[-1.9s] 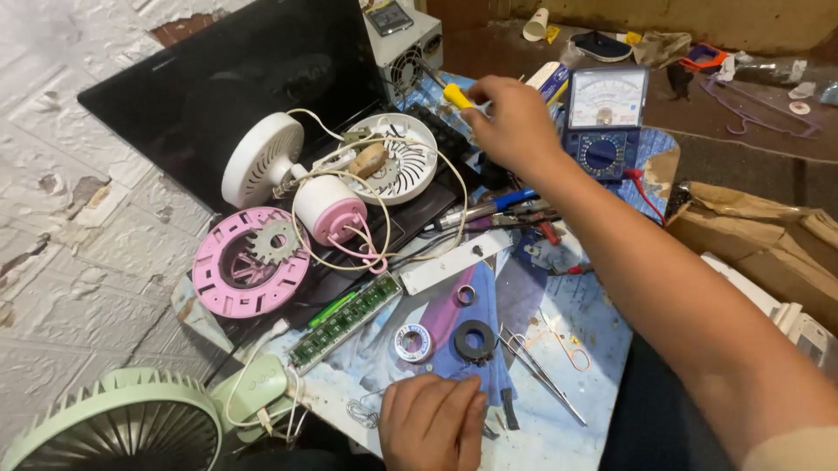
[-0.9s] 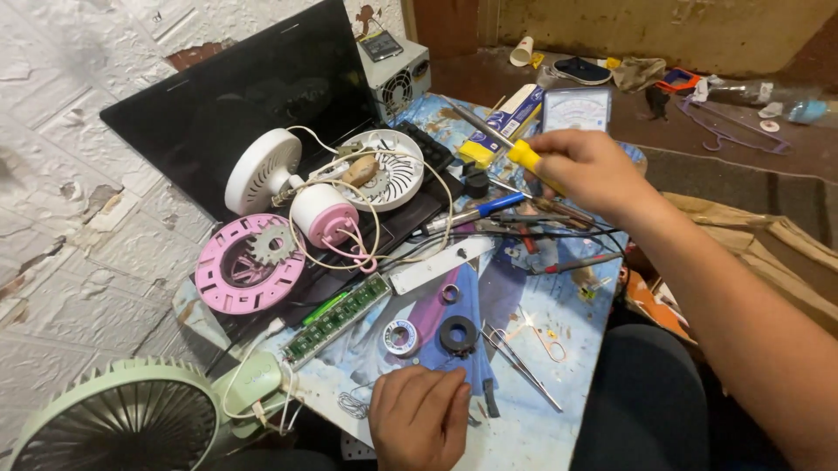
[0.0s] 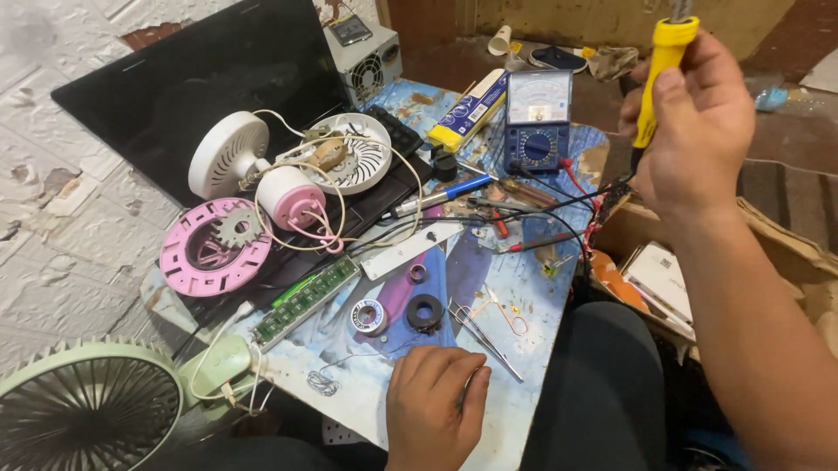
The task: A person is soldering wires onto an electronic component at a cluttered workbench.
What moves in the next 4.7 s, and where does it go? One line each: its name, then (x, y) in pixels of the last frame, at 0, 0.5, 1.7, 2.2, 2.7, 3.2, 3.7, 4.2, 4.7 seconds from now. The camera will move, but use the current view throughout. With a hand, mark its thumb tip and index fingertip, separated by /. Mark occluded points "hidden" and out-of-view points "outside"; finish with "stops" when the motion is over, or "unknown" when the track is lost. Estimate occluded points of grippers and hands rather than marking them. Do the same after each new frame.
yellow-handled soldering iron: (670, 46) (689, 106) (760, 73) (704, 96) (767, 113) (760, 128) (734, 141) (692, 115) (484, 161)
white fan cord: (420, 194) (420, 194) (420, 194) (420, 194) (420, 194) (420, 194) (420, 194) (364, 122) (372, 122)
left hand: (484, 369)/(484, 364) (483, 210)/(507, 189) (518, 249)/(522, 248) (524, 228)/(530, 215) (456, 195)/(461, 195) (386, 205)/(415, 197) (396, 218)/(397, 214) (368, 156)/(379, 156) (363, 166)/(371, 159)
right hand: (666, 68)/(675, 31) (678, 124)/(684, 108) (742, 95)/(744, 67) (720, 109)/(721, 106) (793, 97)/(772, 85) (785, 115)/(766, 105) (757, 124)/(741, 119) (681, 136)/(698, 117) (494, 181)/(486, 149)

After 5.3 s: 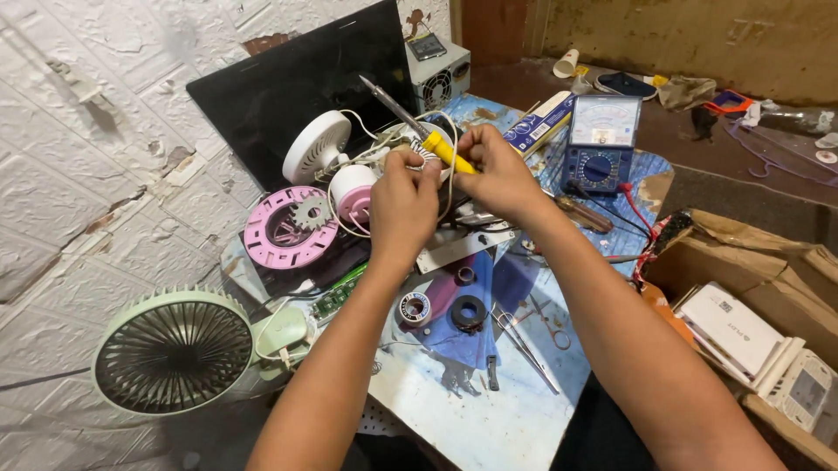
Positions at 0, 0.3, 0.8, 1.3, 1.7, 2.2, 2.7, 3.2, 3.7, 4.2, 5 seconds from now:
yellow-handled soldering iron: (436, 144) (433, 143) (352, 102) (55, 94) (242, 26) (497, 60) outside (666, 104) (691, 215) (626, 362) (589, 367)
white fan cord: (454, 147) (451, 132) (466, 156) (473, 180) stops
left hand: (434, 161)/(424, 168) (445, 154)/(443, 176) (371, 110)/(387, 128) (122, 106)/(131, 76) (254, 67)/(301, 46) (490, 118)/(436, 52) (408, 197)/(436, 195) (127, 153)/(170, 116) outside/(64, 411) outside (436, 461)/(441, 419)
right hand: (458, 179)/(461, 150) (449, 169)/(461, 127) (458, 185)/(449, 145) (489, 175)/(473, 131) (498, 130)/(500, 83) (506, 124)/(475, 71) (616, 2)/outside (636, 96)/(645, 87) (691, 253)/(693, 206) (646, 409)/(638, 362) (594, 405)/(586, 375)

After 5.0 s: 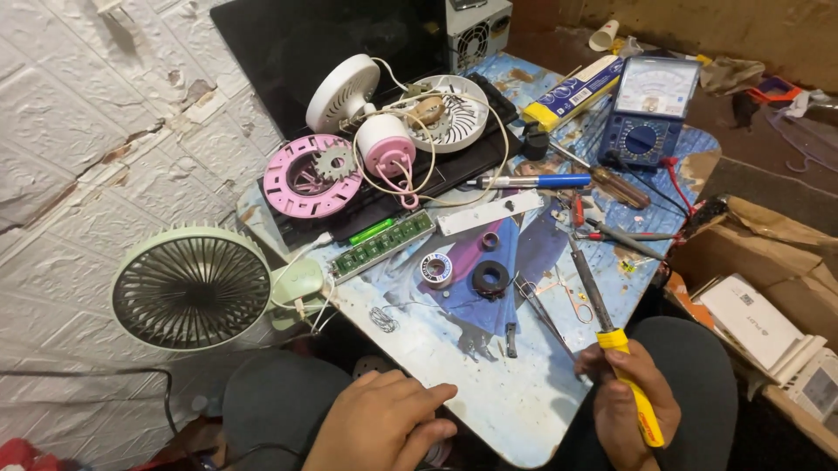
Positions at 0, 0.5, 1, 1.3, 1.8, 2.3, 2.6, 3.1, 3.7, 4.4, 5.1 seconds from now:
yellow-handled soldering iron: (614, 345) (617, 339) (692, 291) (701, 282) (775, 175) (772, 185) (778, 189) (764, 187) (752, 184) (742, 185) (750, 184)
blue analog multimeter: (647, 115) (647, 115) (647, 115) (661, 112) (651, 115) (628, 114) (625, 111) (614, 103) (605, 96) (616, 74) (616, 74)
grey metal power supply box with battery on top: (477, 26) (477, 26) (477, 26) (477, 26) (477, 26) (477, 26) (477, 26) (477, 26) (477, 26) outside (485, 17)
left hand: (449, 424)/(456, 384) (477, 399)/(477, 390) (596, 223)/(587, 226) (632, 139)/(607, 127) (624, 129)/(593, 105) (594, 129)/(586, 125) (586, 127)/(582, 125) (574, 120)/(569, 118) (555, 117)/(554, 117) (520, 33)/(508, 4) (491, 44)/(463, 2)
right hand: (616, 384)/(610, 353) (621, 379)/(613, 348) (695, 329)/(688, 302) (702, 310)/(694, 292) (755, 201)/(754, 189) (753, 198)/(744, 194) (756, 199)/(750, 194) (738, 197)/(735, 192) (727, 195)/(725, 188) (722, 199)/(716, 192) (731, 195)/(723, 195)

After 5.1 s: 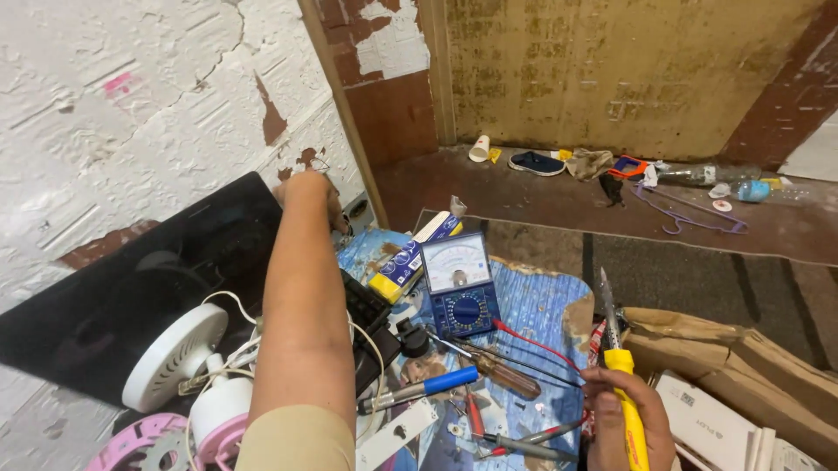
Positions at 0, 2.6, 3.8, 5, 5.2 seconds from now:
yellow-handled soldering iron: (619, 364) hidden (693, 389) (707, 399) (712, 399)
grey metal power supply box with battery on top: (343, 203) (439, 120) (576, 293) (561, 295) (561, 295)
left hand: (352, 231)/(318, 194) (456, 164)/(435, 58) (554, 333)/(606, 246) (550, 373)/(566, 363) (543, 383)/(548, 372)

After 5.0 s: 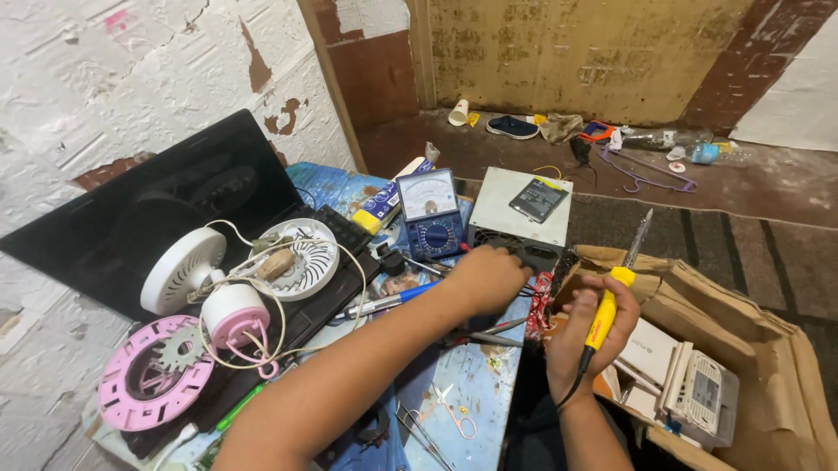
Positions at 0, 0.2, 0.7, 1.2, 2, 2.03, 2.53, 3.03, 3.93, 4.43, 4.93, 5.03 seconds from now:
yellow-handled soldering iron: (621, 279) (624, 279) (606, 274) (614, 271) (603, 251) (604, 250) (608, 242) (601, 234) (607, 236) (611, 246) (615, 257) (617, 254)
left hand: (509, 285)/(523, 278) (504, 295)/(509, 287) (505, 269)/(513, 269) (503, 312)/(506, 292) (480, 238)/(481, 207) (480, 237)/(481, 206) (480, 237)/(483, 216) (480, 247)/(480, 239) (542, 288)/(553, 282) unknown
right hand: (592, 294)/(607, 281) (595, 294)/(610, 280) (561, 286)/(588, 275) (571, 275)/(598, 268) (558, 256)/(585, 250) (558, 256)/(585, 249) (562, 250)/(592, 243) (558, 248)/(586, 237) (576, 249)/(596, 239) (585, 262)/(601, 250) (597, 276)/(609, 266) (597, 283)/(608, 270)

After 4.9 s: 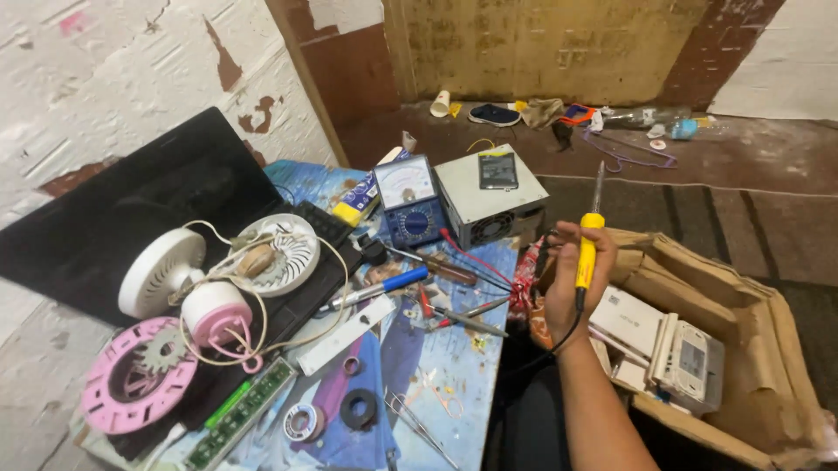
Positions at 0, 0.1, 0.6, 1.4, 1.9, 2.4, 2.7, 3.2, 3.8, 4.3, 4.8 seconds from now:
yellow-handled soldering iron: (592, 224) (592, 220) (569, 259) (454, 415) (407, 417) (394, 420) (433, 400) (453, 386) (464, 394) (409, 445) outside
left hand: outside (548, 431)/(548, 425) (354, 381)/(363, 390) (360, 462)/(357, 450) (357, 470)/(359, 465) outside outside outside/(359, 468) outside outside/(398, 426) outside
right hand: (575, 243)/(587, 233) (574, 250)/(584, 237) (592, 304)/(576, 261) (428, 468)/(437, 448) outside/(388, 454) (383, 468)/(379, 453) (413, 450)/(415, 432) (434, 436)/(435, 412) (435, 441)/(445, 422) outside/(400, 454) (425, 439)/(422, 398)

